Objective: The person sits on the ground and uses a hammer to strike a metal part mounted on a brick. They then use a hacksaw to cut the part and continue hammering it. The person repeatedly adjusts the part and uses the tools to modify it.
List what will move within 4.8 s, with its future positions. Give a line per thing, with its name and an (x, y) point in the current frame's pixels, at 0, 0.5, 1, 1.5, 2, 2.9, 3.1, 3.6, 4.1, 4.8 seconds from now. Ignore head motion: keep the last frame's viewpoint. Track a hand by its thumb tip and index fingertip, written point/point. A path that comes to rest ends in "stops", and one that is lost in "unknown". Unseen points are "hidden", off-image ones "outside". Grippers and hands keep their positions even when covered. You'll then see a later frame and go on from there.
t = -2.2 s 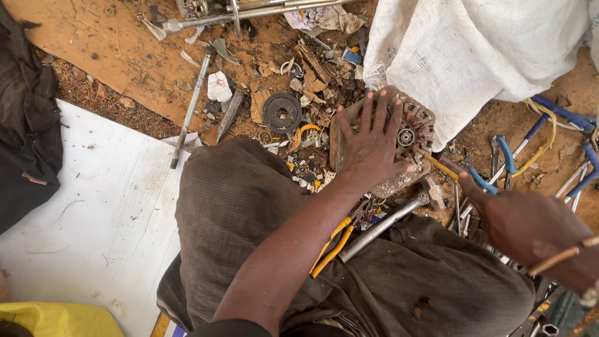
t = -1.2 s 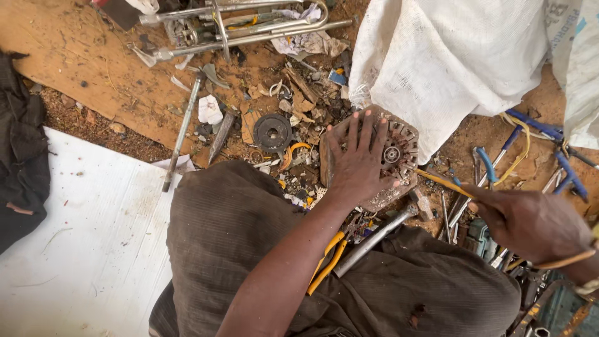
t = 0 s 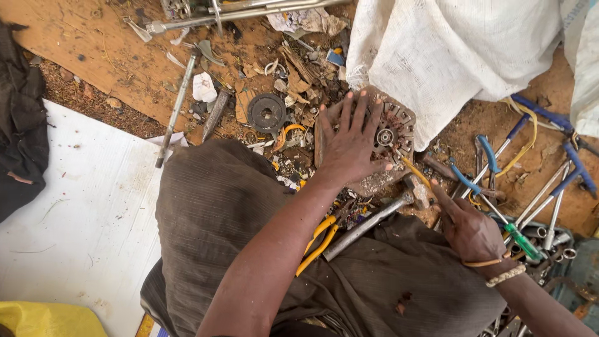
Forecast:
small hacksaw with yellow frame: (421, 177) (431, 170) (421, 178) (430, 153) (419, 178) (427, 179) (425, 180) (419, 154) (424, 202) (402, 202)
right hand: (443, 210)/(437, 182) (472, 218)/(456, 179) (440, 210)/(432, 184) (475, 188)/(452, 169) (434, 213)/(430, 188) (449, 198)/(449, 194) (442, 194)/(441, 191) (443, 168)/(458, 177) (434, 227)/(434, 219) (411, 232)/(416, 222)

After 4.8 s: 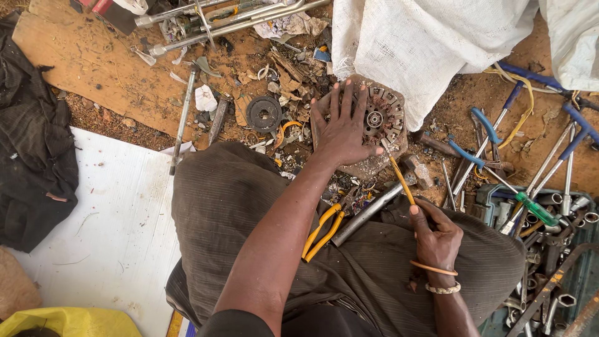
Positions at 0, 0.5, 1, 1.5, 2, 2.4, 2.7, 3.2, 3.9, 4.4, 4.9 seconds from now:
small hacksaw with yellow frame: (402, 182) (413, 164) (397, 175) (410, 165) (402, 174) (406, 165) (411, 150) (410, 157) (413, 160) (403, 136) (406, 160)
right hand: (415, 209)/(419, 200) (429, 178)/(429, 176) (406, 200)/(409, 185) (430, 184)/(426, 174) (410, 201)/(411, 179) (424, 199)/(420, 178) (442, 179)/(433, 159) (435, 191)/(429, 173) (439, 191)/(433, 176) (424, 147)/(427, 150) (426, 188)/(424, 173)

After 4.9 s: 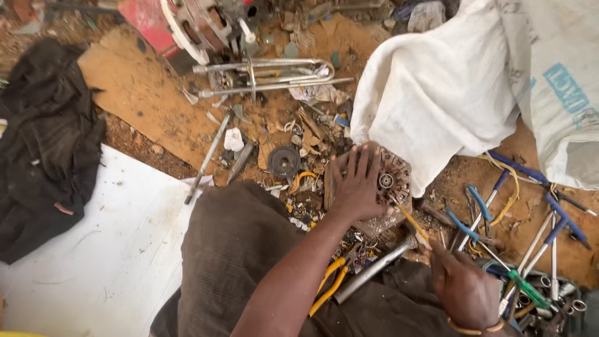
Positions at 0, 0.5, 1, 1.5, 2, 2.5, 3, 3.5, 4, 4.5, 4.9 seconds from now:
small hacksaw with yellow frame: (415, 224) (405, 219) (403, 187) (396, 244) (383, 237) (413, 216) (381, 229) (400, 220) (390, 237) (409, 220) (400, 222)
left hand: (391, 213)/(374, 152) (394, 212)/(374, 151) (388, 213)/(375, 150) (379, 218)/(379, 150) (369, 217)/(388, 152) (370, 218)/(390, 152) (369, 217)/(387, 153) (383, 216)/(386, 151) (374, 217)/(384, 154) (384, 215)/(381, 153) (383, 215)/(388, 150)
right hand: (433, 253)/(431, 239) (422, 261)/(419, 236) (425, 182)/(434, 188) (401, 277)/(407, 262) (379, 274)/(388, 255) (425, 235)/(422, 225) (375, 266)/(385, 247) (420, 262)/(412, 234) (391, 279)/(398, 253) (435, 259)/(423, 229) (424, 222)/(431, 214)

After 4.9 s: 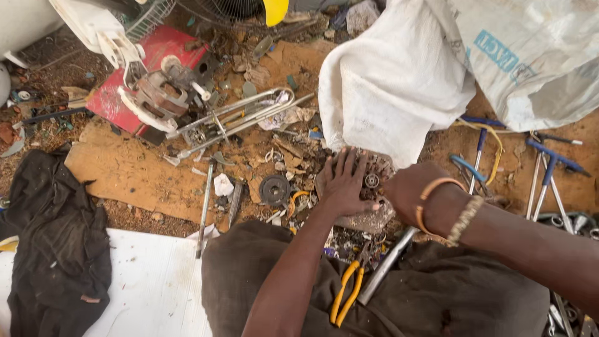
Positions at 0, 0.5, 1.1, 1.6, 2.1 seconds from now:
small hacksaw with yellow frame: (397, 213) (390, 217) (414, 217) (409, 236) (400, 231)
left hand: (380, 211)/(364, 150) (378, 212)/(363, 153) (378, 217)/(359, 158) (379, 223)/(366, 159) (376, 218)/(365, 155)
right hand: (414, 209)/(418, 200) (404, 259)/(403, 233) (430, 245)/(427, 224) (425, 275)/(425, 253) (416, 268)/(414, 244)

